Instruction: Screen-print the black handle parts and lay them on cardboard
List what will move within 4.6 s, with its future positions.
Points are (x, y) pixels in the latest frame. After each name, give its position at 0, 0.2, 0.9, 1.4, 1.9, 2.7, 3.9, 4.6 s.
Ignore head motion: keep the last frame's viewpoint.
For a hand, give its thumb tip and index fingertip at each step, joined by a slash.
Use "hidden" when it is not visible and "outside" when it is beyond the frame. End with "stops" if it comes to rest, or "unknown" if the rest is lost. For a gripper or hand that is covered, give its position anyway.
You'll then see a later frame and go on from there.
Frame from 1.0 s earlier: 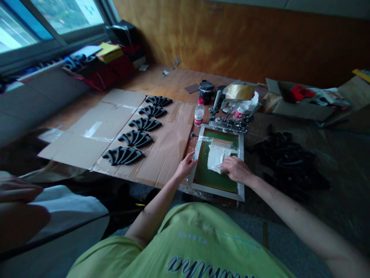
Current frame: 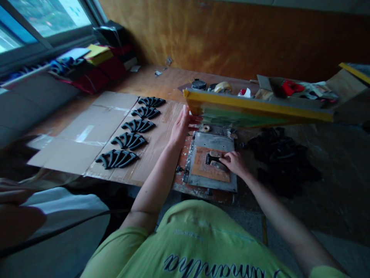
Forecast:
aluminium screen-printing frame with green mesh: (246, 110) (249, 108) (249, 108) (249, 108) (221, 155) (213, 158) (235, 141) (246, 109)
ink-covered squeegee: hidden hidden hidden hidden (220, 129) (216, 163) (226, 120) hidden
black handle part: (215, 161) (214, 158) (166, 155) stops
black handle part: hidden hidden (260, 172) (211, 160) hidden hidden (216, 161) (192, 160)
left hand: (185, 106)/(196, 112) (196, 128)/(201, 134) (171, 158)/(165, 162) (178, 114)/(186, 115) (188, 139)/(192, 143) (191, 161)/(189, 154) (186, 125)/(192, 127) (196, 162)/(197, 169)
right hand: (224, 156)/(228, 157) (218, 159)/(220, 160) (253, 176)/(257, 178) (215, 160)/(210, 158) (244, 144)/(239, 145) (219, 164)/(217, 167) unknown

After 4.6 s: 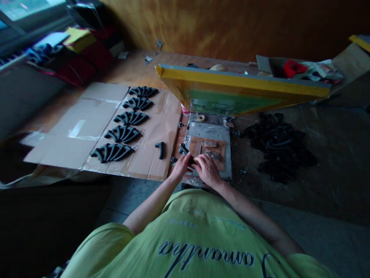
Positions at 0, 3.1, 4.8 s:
aluminium screen-printing frame with green mesh: (234, 91) (234, 91) (215, 144)
black handle part: (185, 151) hidden (153, 147)
left hand: (189, 152)/(192, 159) (171, 128)/(173, 138) (179, 129)/(184, 132)

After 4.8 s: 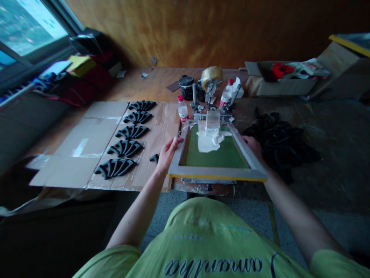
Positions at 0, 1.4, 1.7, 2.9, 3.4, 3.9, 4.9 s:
aluminium screen-printing frame with green mesh: (214, 151) (211, 154) (214, 143) (231, 103) (231, 103) (213, 154) (210, 154)
ink-covered squeegee: (213, 123) (207, 138) (210, 119) (210, 119) (210, 119) (210, 119) (210, 160)
black handle part: hidden hidden hidden (264, 157) (214, 155) hidden hidden
left hand: (178, 139)/(183, 141) (186, 156)/(183, 150) (172, 131)/(182, 135) (154, 161)/(155, 168) (164, 123)/(171, 126) (177, 148)/(182, 147) (186, 160)/(183, 154)
right hand: (235, 139)/(233, 138) (207, 143)/(205, 134) (240, 121)/(240, 122) (258, 159)/(267, 160) (221, 154)/(217, 151) unknown

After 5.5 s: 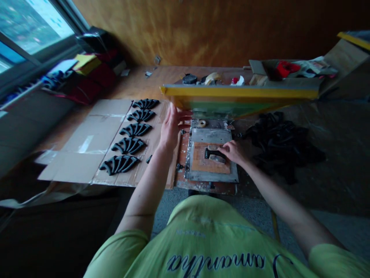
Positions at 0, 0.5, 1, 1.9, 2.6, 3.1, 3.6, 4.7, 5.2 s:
aluminium screen-printing frame with green mesh: (234, 100) (235, 100) (235, 100) (216, 153) (212, 152) (213, 152) (233, 111) (238, 101) (238, 101)
ink-covered squeegee: hidden hidden hidden (214, 126) (218, 153) (211, 139) (218, 99) stops
black handle part: (149, 160) (149, 160) (149, 160) (149, 160) (149, 160) (149, 160) (149, 160) (149, 160) (157, 157)
black handle part: (214, 154) (190, 161) (148, 163) stops
black handle part: hidden hidden (258, 149) hidden hidden hidden (213, 154) hidden (143, 171)
left hand: (172, 104)/(185, 107) (191, 160)/(193, 167) (154, 164)/(155, 172) (181, 149)/(186, 148) (189, 161)/(186, 155) (189, 160)/(186, 154) (169, 107)/(184, 111) unknown
right hand: (221, 148)/(226, 148) (210, 165)/(211, 160) (257, 154)/(256, 152) (242, 138)/(240, 138) (217, 159)/(215, 160) (211, 146)/(208, 140) (227, 142)/(231, 143) unknown

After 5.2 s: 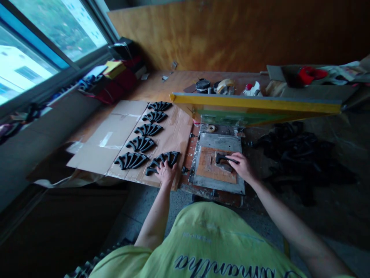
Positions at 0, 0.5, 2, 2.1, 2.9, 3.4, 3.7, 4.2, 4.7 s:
aluminium screen-printing frame with green mesh: (246, 109) (246, 109) (246, 109) (246, 109) (234, 134) (219, 159) (218, 159) (219, 160) (227, 146)
ink-covered squeegee: (228, 107) (228, 107) (228, 107) (228, 107) (228, 107) (216, 146) (216, 160) (218, 168) (224, 121)
black handle part: (175, 158) (179, 153) (187, 108) stops
black handle part: (169, 158) (172, 154) (183, 108) stops
black handle part: (164, 159) (165, 154) (178, 109) stops
black handle part: (158, 162) (158, 158) (174, 109) stops
black handle part: (151, 169) (153, 164) (169, 110) stops
black handle part: (222, 158) (217, 160) hidden (207, 152) (220, 160) hidden hidden hidden hidden
left hand: (175, 164)/(168, 161) (177, 161)/(170, 159) (181, 123)/(181, 119) (180, 128)/(179, 124) (180, 121)/(191, 127) (196, 161)/(193, 154) (195, 161)/(193, 155) (195, 161)/(193, 156) (182, 131)/(192, 135)
right hand: (231, 161)/(227, 157) (224, 163)/(218, 160) unknown

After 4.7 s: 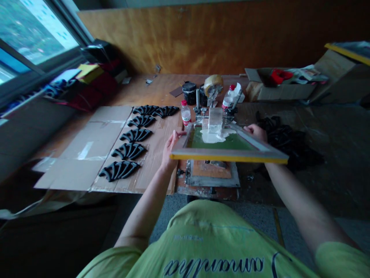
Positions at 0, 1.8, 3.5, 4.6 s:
aluminium screen-printing frame with green mesh: (221, 142) (215, 158) (231, 109) (233, 108)
black handle part: hidden hidden (212, 158) (161, 165)
left hand: (176, 132)/(185, 136) (181, 154)/(187, 155) (170, 114)/(183, 113) unknown
right hand: (242, 127)/(243, 130) (235, 147)/(233, 148) (218, 158)/(222, 159) (221, 159)/(214, 155)

